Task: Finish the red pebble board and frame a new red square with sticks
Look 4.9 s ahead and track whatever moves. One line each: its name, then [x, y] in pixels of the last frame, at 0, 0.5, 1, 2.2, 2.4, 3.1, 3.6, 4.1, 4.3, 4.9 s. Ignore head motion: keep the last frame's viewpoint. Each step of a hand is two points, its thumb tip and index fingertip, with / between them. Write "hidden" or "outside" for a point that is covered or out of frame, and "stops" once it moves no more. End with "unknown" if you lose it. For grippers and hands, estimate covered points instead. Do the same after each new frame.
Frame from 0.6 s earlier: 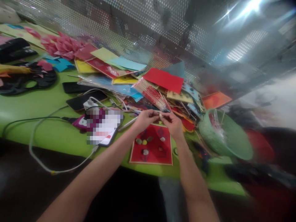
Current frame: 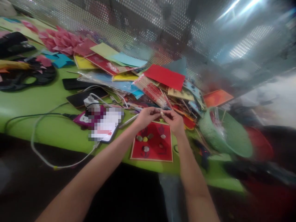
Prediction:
left hand: [164, 115]/[161, 115] [163, 114]/[160, 115] [162, 115]/[160, 115] [162, 114]/[159, 117] [164, 114]/[161, 116] [160, 113]/[159, 116] [161, 114]/[160, 115] [157, 115]/[157, 118] [156, 116]/[157, 117] [161, 113]/[159, 115]

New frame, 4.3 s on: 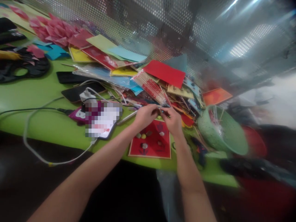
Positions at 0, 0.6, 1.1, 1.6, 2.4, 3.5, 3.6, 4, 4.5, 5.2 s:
left hand: [155, 113]/[156, 114] [160, 110]/[158, 112] [162, 111]/[160, 113] [159, 111]/[157, 114] [161, 110]/[158, 114] [158, 111]/[157, 114] [158, 111]/[157, 114] [159, 110]/[158, 113] [158, 110]/[157, 113] [157, 111]/[155, 114]

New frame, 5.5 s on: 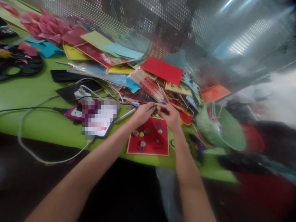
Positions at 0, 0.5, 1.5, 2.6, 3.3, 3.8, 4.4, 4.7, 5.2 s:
small pale pebble: [158, 108] [158, 109] [159, 109] [159, 108] [163, 108] [161, 108] [151, 108] hidden hidden
left hand: [156, 107]/[154, 112] [155, 109]/[153, 112] [157, 108]/[155, 112] [158, 108]/[157, 111] [151, 105]/[152, 107] [152, 98]/[148, 99] [154, 99]/[148, 101] [160, 114]/[159, 115] [165, 155]/[170, 154]
right hand: [158, 112]/[157, 105] [158, 113]/[157, 106] [157, 112]/[159, 109] [158, 110]/[159, 108] [161, 109]/[160, 107] [159, 109]/[160, 107] [150, 110]/[148, 105] [150, 110]/[148, 106] [164, 112]/[163, 112]

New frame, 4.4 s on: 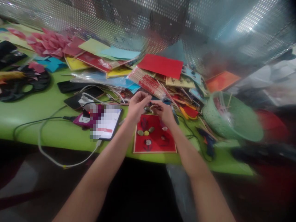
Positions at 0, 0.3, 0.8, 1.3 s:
left hand: [154, 96]/[148, 99] [161, 110]/[161, 111] [171, 151]/[176, 151] [172, 129]/[174, 128]
right hand: [152, 108]/[150, 103] [152, 107]/[150, 104] [167, 109]/[166, 108] [163, 112]/[163, 110]

